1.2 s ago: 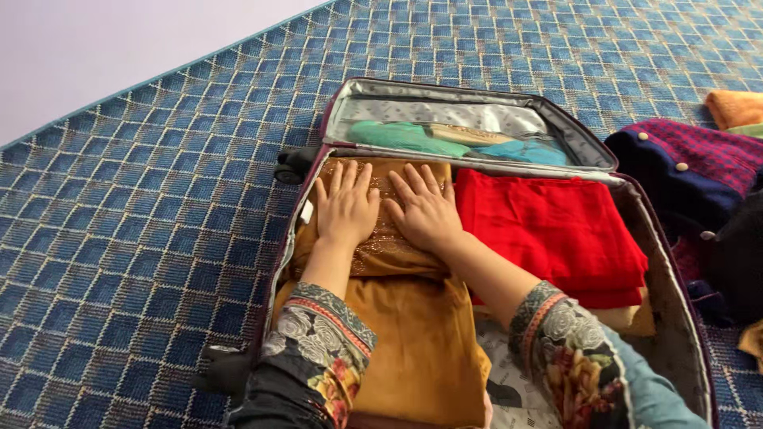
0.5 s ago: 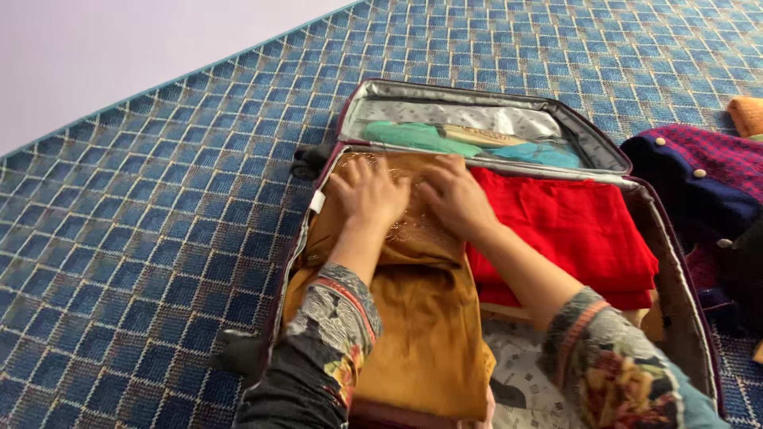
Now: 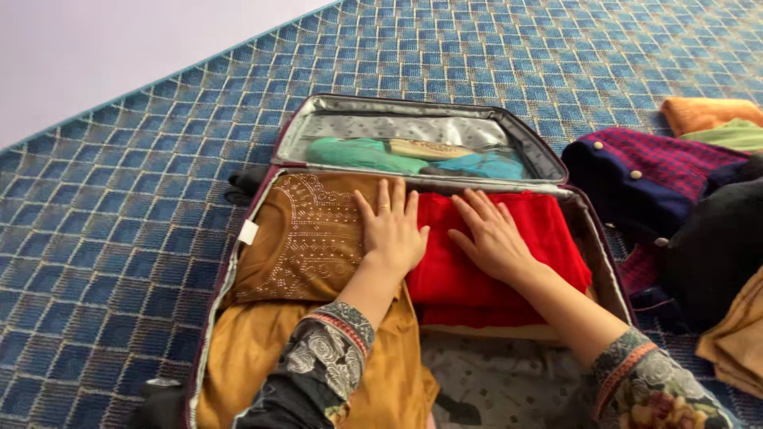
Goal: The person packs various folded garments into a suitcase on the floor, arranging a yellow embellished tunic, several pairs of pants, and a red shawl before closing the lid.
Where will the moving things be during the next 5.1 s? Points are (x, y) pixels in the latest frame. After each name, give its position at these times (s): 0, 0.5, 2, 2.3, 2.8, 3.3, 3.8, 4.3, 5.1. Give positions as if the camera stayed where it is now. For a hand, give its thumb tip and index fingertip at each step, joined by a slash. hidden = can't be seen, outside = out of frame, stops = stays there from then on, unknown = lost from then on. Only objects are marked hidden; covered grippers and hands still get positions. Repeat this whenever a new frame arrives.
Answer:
maroon suitcase lid: (411, 139) (411, 139) (411, 139) (411, 139) (412, 144) (409, 156) (426, 113) (423, 81) (441, 34)
left hand: (426, 227)/(413, 187) (472, 235)/(449, 196) (513, 225)/(494, 186) (510, 199)/(497, 167) (509, 198)/(488, 184) (503, 203)/(484, 188) (504, 199)/(483, 172) (608, 69)/(565, 60) (664, 100)/(643, 107)
right hand: (452, 235)/(457, 197) (493, 248)/(505, 210) (555, 211)/(554, 208) (582, 175)/(589, 168) (550, 178)/(557, 179) (538, 180)/(547, 181) (572, 157)/(574, 137) (568, 167)/(576, 146) (669, 55)/(742, 3)

